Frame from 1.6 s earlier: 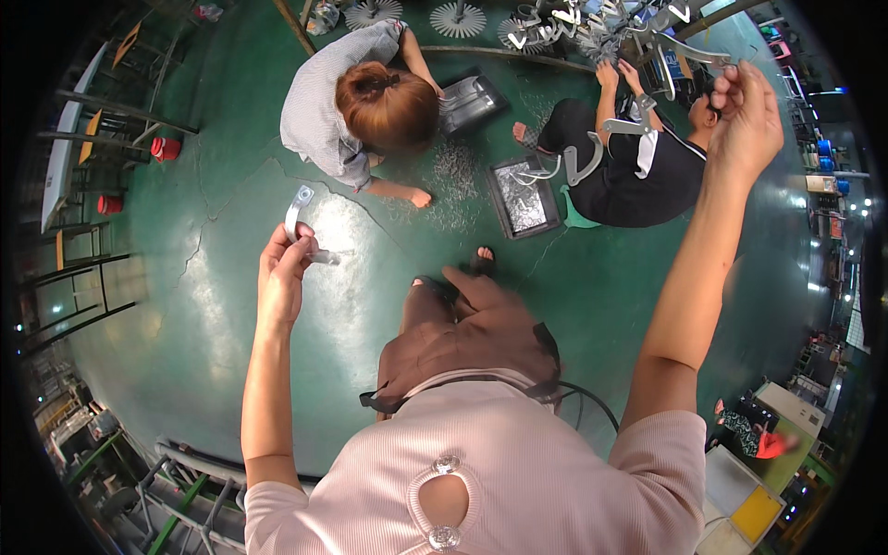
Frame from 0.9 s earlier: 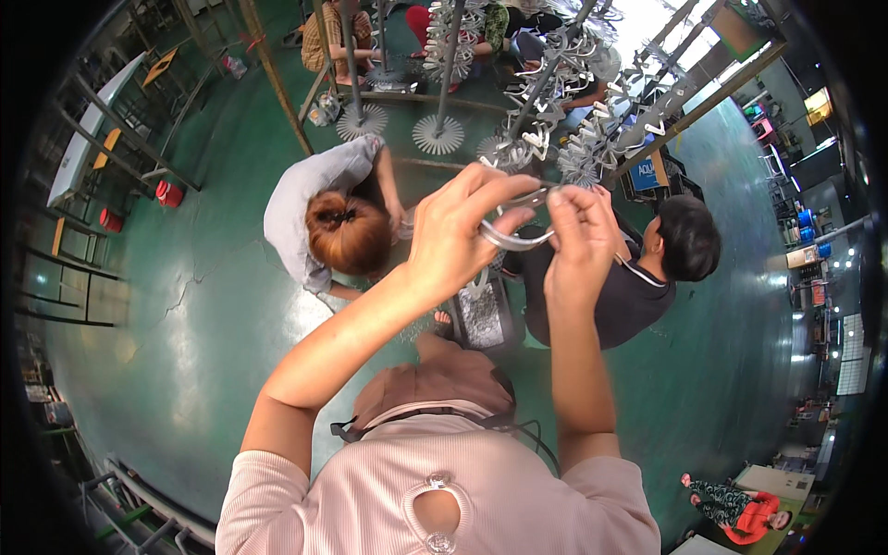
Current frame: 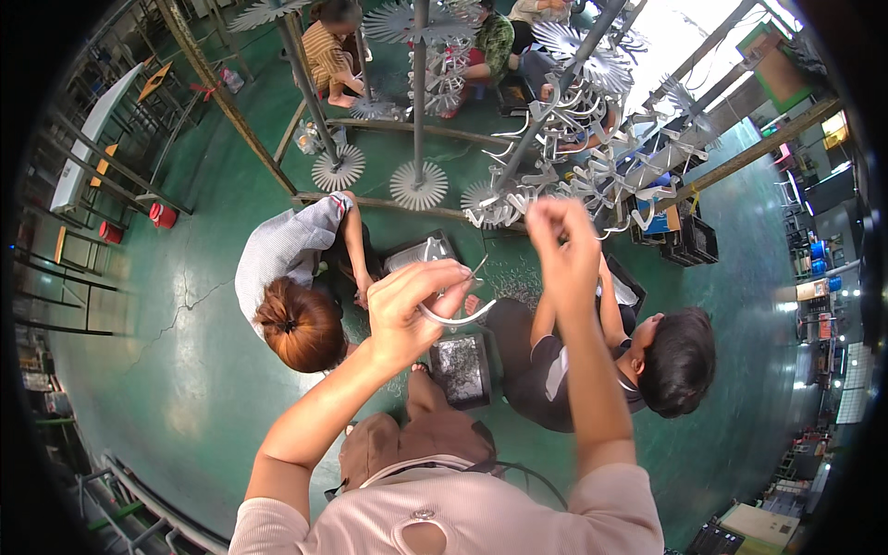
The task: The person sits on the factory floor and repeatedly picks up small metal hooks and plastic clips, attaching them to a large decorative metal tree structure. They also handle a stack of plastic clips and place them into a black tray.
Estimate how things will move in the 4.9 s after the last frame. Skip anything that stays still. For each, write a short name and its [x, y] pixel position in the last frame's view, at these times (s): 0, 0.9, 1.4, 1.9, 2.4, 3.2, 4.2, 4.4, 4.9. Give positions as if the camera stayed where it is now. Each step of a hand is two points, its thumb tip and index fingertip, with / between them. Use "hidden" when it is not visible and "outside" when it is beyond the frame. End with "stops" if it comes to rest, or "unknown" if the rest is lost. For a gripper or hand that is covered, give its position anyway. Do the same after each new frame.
curved silver metal bracket: [455, 319] [402, 323] [400, 320] [393, 325] [381, 327] [374, 326] [428, 201] [442, 137] [341, 158]
wired chain of metal brackets: [441, 261] [390, 258] [390, 255] [388, 265] [385, 270] [378, 268] [417, 236] [451, 179] [481, 150]
left hand: [466, 289]/[463, 275] [408, 289]/[401, 276] [407, 284]/[398, 272] [400, 286]/[392, 278] [389, 290]/[378, 282] [382, 291]/[371, 283] [441, 189]/[436, 177] [458, 132]/[463, 113] [353, 146]/[357, 132]
right hand: [536, 219]/[537, 212] [583, 62]/[585, 60] [557, 139]/[554, 119] [536, 114]/[539, 114] [521, 109]/[524, 108] [529, 115]/[530, 111] [465, 157]/[462, 143] [493, 101]/[498, 89] [536, 32]/[538, 28]

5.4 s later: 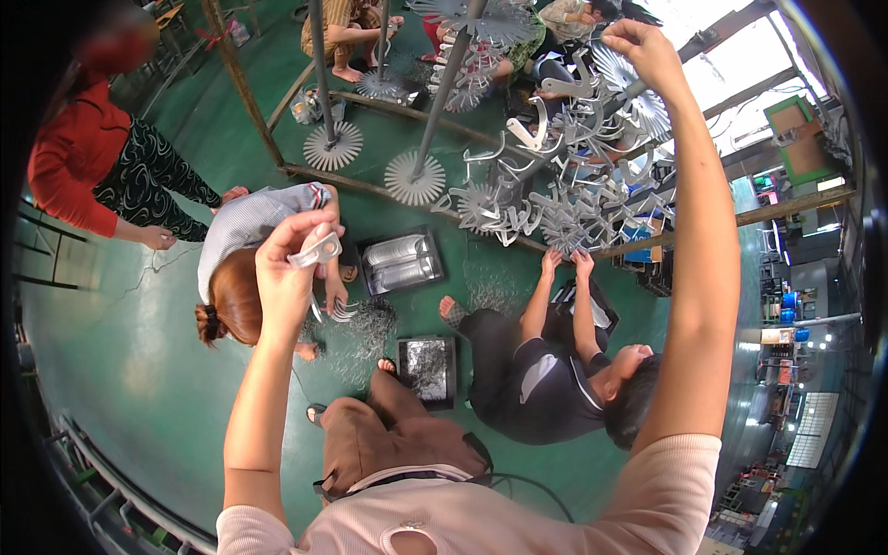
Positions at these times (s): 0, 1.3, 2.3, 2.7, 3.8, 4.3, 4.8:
curved silver metal bracket: [314, 253] [351, 260] [579, 65] [585, 61] [570, 63] [586, 99] [588, 93]
wired chain of metal brackets: [531, 135] [563, 116] [582, 120] [588, 120] [588, 135] stops
left hand: [325, 227]/[331, 215] [358, 236]/[364, 229] [596, 79]/[590, 75] [596, 73]/[595, 71] [577, 75]/[576, 69] [591, 110]/[591, 98] [594, 105]/[596, 96]
right hand: [605, 40]/[611, 38] [612, 74]/[610, 74] [603, 70]/[606, 74] [606, 77]/[612, 78] [635, 94]/[635, 87] [619, 139]/[618, 136] [609, 137]/[608, 135]

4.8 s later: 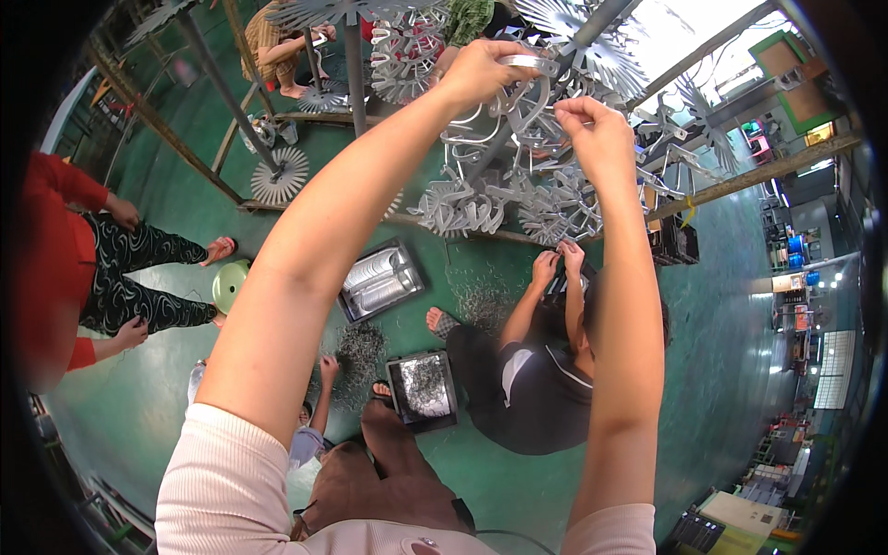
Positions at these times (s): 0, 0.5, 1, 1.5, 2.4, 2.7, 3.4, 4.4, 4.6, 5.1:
curved silver metal bracket: [524, 61] [514, 55] [506, 80] [496, 139] [467, 274] [473, 263] [488, 251] [533, 140] [523, 115] [499, 96]
wired chain of metal brackets: [526, 122] [526, 122] [508, 147] [470, 246] [404, 425] [404, 449] [450, 397] [507, 195] [502, 187] [493, 189]
left hand: [535, 75]/[538, 62] [523, 72]/[525, 59] [510, 104]/[516, 89] [490, 159]/[512, 134] [471, 245]/[463, 208] [484, 242]/[475, 206] [509, 230]/[519, 172] [543, 135]/[545, 118] [527, 116]/[535, 101] [501, 107]/[519, 93]
right hand: [562, 113]/[560, 110] [550, 117]/[552, 104] [566, 133]/[557, 104] [533, 120]/[513, 102] [541, 187]/[544, 179] [574, 195]/[567, 162] [585, 197]/[572, 177] [584, 113]/[579, 93] [585, 122]/[584, 102] [554, 124]/[553, 115]

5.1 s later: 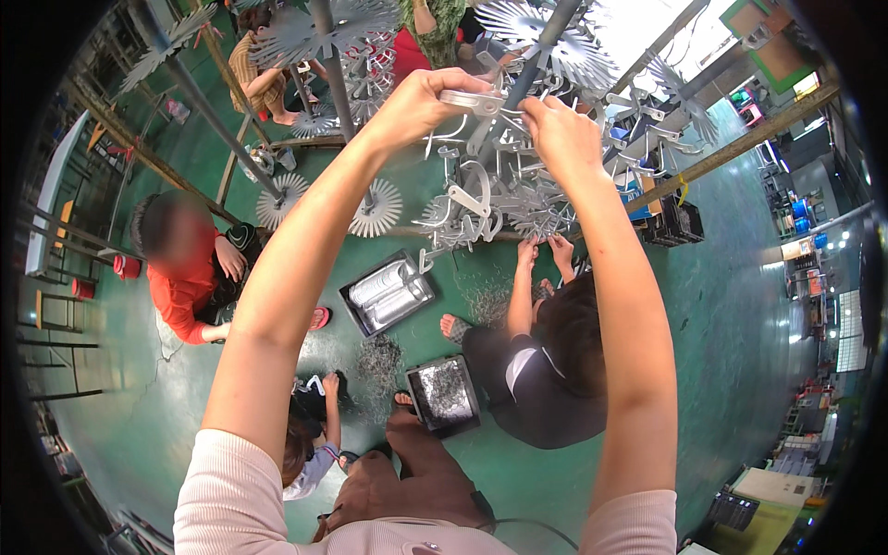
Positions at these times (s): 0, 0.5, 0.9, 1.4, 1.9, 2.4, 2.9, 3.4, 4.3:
curved silver metal bracket: [470, 100] [478, 106] [503, 78] [501, 73] [496, 76] [490, 75] [505, 81] [509, 88] [377, 502]
wired chain of metal brackets: [475, 187] [481, 190] [488, 173] [491, 170] [484, 173] [486, 170] [488, 168] [487, 167] [487, 193]
left hand: [474, 110]/[489, 94] [486, 114]/[497, 101] [502, 89]/[515, 78] [509, 88]/[512, 76] [497, 84]/[511, 74] [500, 87]/[506, 74] [499, 90]/[506, 78] [499, 92]/[507, 72] [383, 497]/[383, 495]
right hand: [528, 118]/[527, 111] [543, 127]/[539, 120] [548, 128]/[545, 122] [556, 127]/[547, 120] [563, 127]/[544, 120] unknown

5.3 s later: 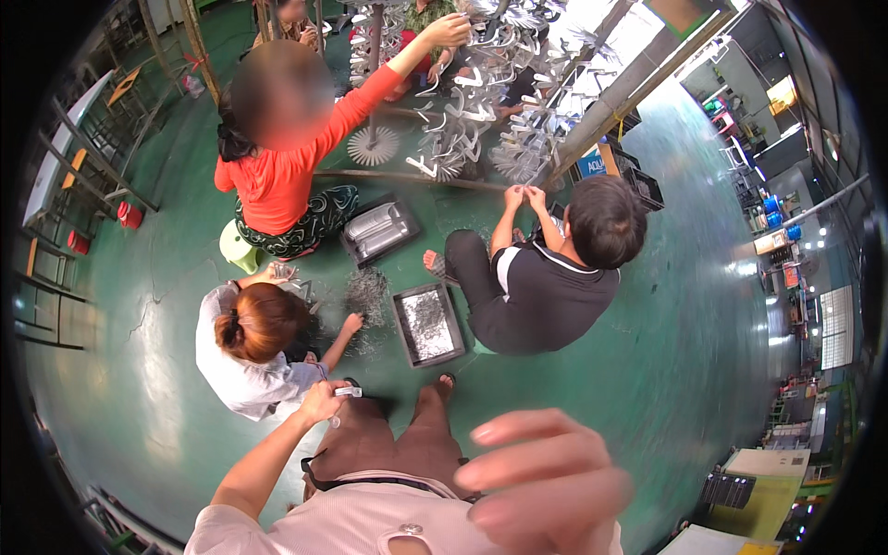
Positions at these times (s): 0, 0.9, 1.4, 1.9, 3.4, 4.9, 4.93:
curved silver metal bracket: [344, 397] [410, 402] [408, 360] [410, 350] [377, 362] [433, 355] [433, 353]
left hand: [346, 394]/[348, 389] [412, 403]/[415, 396] [405, 355]/[399, 333] [344, 373]/[338, 364] [375, 473]/[376, 480] [351, 388]/[349, 388] [353, 386]/[352, 386]
right hand: outside [468, 391]/[464, 387] [416, 334]/[409, 334] [419, 320]/[411, 318] [365, 345]/[360, 347] [431, 332]/[426, 331] [430, 332]/[424, 331]

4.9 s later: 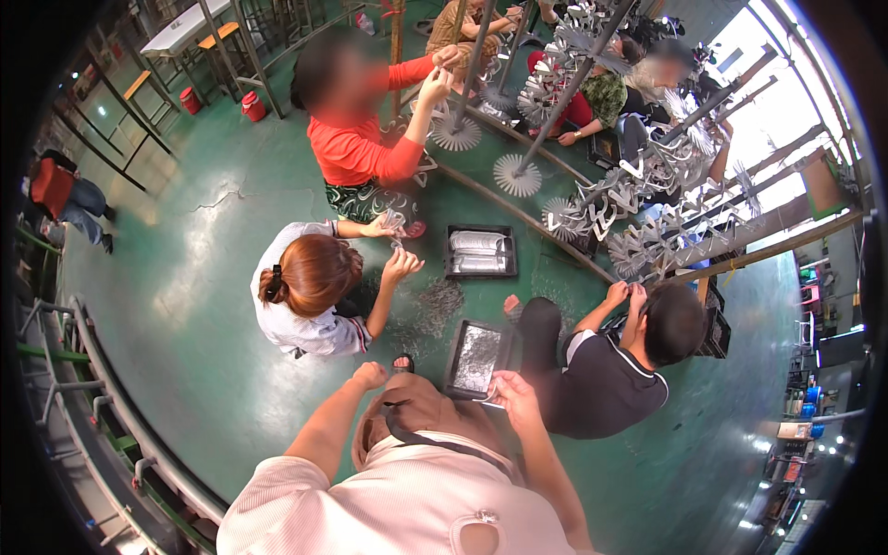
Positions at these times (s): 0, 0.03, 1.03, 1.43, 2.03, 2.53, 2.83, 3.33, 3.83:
curved silver metal bracket: [490, 398] [491, 396] [478, 398] [474, 404] [467, 408] [465, 408] [466, 408] [466, 408] [470, 392]
left hand: [387, 377]/[384, 376] [389, 378]/[387, 376] [380, 373]/[383, 373] [377, 377]/[376, 376] [372, 377]/[376, 376] [371, 378]/[373, 376] [375, 373]/[373, 374] [374, 375]/[372, 376] [442, 371]/[449, 355]
right hand: [500, 378]/[495, 374] [498, 377]/[493, 373] [486, 380]/[481, 376] [482, 387]/[477, 383] [475, 390]/[471, 385] [472, 391]/[468, 386] [475, 392]/[470, 388] [475, 391]/[470, 387] [473, 382]/[471, 378]

